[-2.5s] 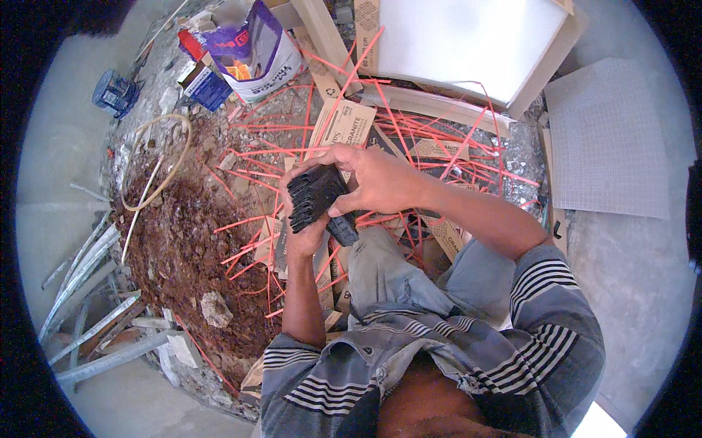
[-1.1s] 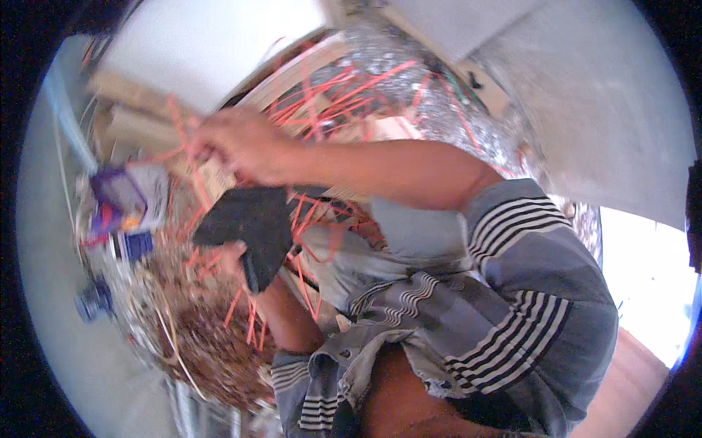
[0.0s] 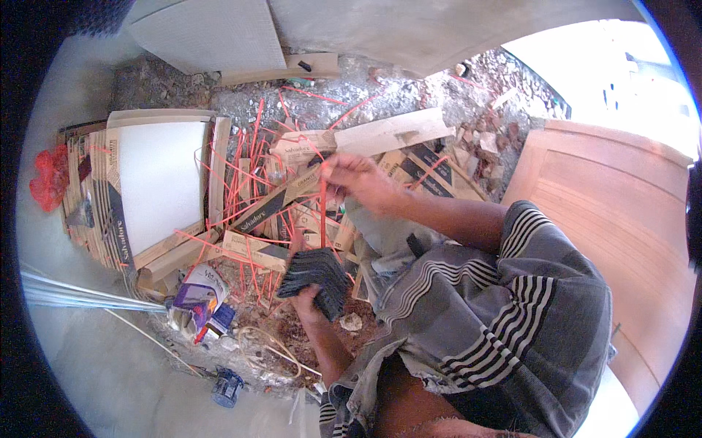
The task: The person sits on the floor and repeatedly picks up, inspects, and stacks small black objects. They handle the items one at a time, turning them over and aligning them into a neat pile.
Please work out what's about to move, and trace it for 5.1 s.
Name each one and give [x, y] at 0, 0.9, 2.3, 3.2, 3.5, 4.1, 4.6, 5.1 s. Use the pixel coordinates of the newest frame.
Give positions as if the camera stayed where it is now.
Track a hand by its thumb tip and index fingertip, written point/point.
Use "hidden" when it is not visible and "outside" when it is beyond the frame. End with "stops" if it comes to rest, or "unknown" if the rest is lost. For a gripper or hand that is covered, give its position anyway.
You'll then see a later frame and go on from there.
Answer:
stack of black plastic corner protectors: [315, 278] [428, 218] [423, 268] [588, 88] [587, 75] [610, 76] [624, 84] [631, 105]
orange plastic packing strap: [322, 208] [533, 113] [476, 192] [649, 148] [655, 138] [656, 153] [665, 152] [668, 180]
single black plastic corner protector: hidden [543, 147] [463, 157] [608, 81] [613, 69] [612, 72] [623, 82] hidden
left hand: [316, 285]/[304, 249] [436, 229]/[425, 190] [427, 266]/[413, 259] [591, 85]/[580, 73] [594, 67]/[573, 57] [612, 59]/[586, 55] [628, 97]/[608, 67] [632, 113]/[623, 68]
right hand: [327, 175]/[323, 180] [493, 119]/[472, 124] [466, 163]/[459, 165] [614, 91]/[610, 89] [622, 81]/[613, 78] [622, 84]/[620, 81] [635, 100]/[631, 95] [645, 138]/[623, 99]

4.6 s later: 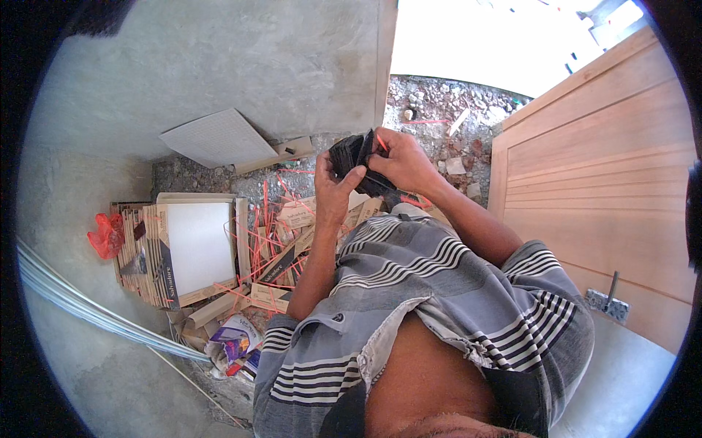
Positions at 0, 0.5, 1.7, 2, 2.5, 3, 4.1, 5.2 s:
stack of black plastic corner protectors: [353, 160] [324, 194] [337, 237] [348, 244] [322, 218] [296, 63] outside hidden
orange plastic packing strap: [408, 199] [403, 231] hidden hidden [375, 267] [360, 148] outside outside
left hand: [361, 169]/[343, 152] [329, 199]/[309, 167] [351, 242]/[330, 203] [352, 248]/[331, 209] [329, 225]/[302, 193] [313, 85]/[247, 41] unknown
right hand: [372, 164]/[376, 158] [344, 213]/[343, 181] [340, 173]/[324, 189] [364, 180]/[342, 189] [342, 216]/[340, 192] [311, 96]/[321, 27] unknown

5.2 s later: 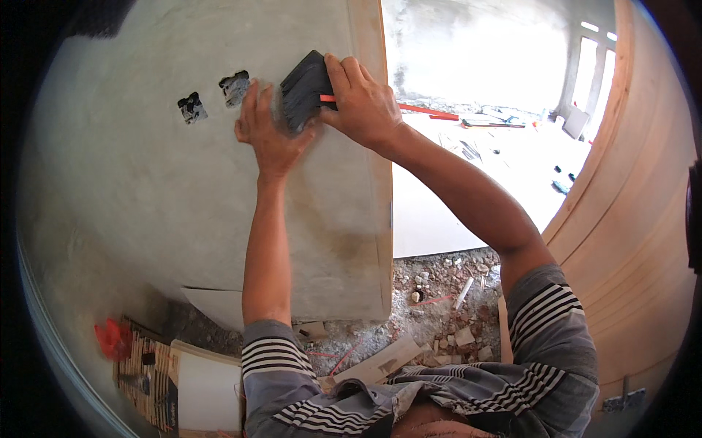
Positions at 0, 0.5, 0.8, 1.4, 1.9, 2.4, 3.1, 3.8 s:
stack of black plastic corner protectors: [306, 90] [312, 89] [302, 92] [311, 86] [298, 78] [315, 78] [391, 361] [454, 327]
orange plastic packing strap: [415, 108] [333, 95] [432, 83] [422, 95] [427, 163] [469, 253] [487, 319] [494, 359]
left hand: [316, 118]/[276, 84] [306, 107]/[293, 66] [305, 107]/[294, 68] [304, 109]/[292, 73] [300, 99]/[276, 61] [307, 98]/[292, 57] [391, 371]/[390, 353] [455, 335]/[449, 314]
right hand: [325, 112]/[331, 59] [325, 111]/[325, 63] [334, 114]/[306, 79] [332, 124]/[312, 88] [399, 137]/[398, 93] [435, 183]/[428, 172] [413, 359]/[412, 343] [464, 336]/[460, 317]

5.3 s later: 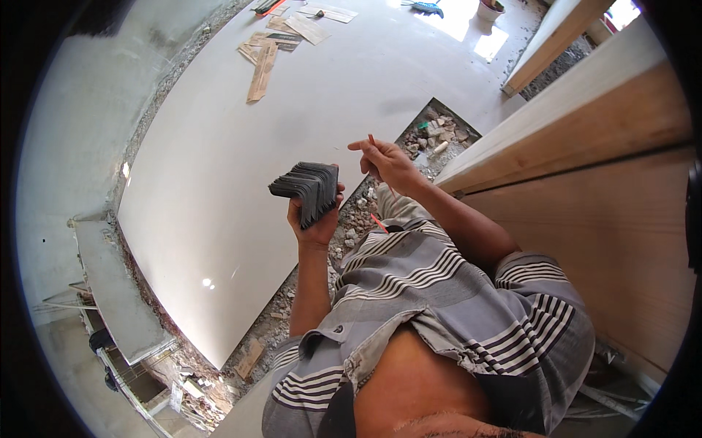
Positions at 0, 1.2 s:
stack of black plastic corner protectors: [308, 188] [248, 6]
orange plastic packing strap: [378, 222] [254, 29]
left hand: [292, 195]/[314, 164] [238, 5]/[262, 3]
right hand: [365, 143]/[354, 153] [269, 2]/[271, 1]

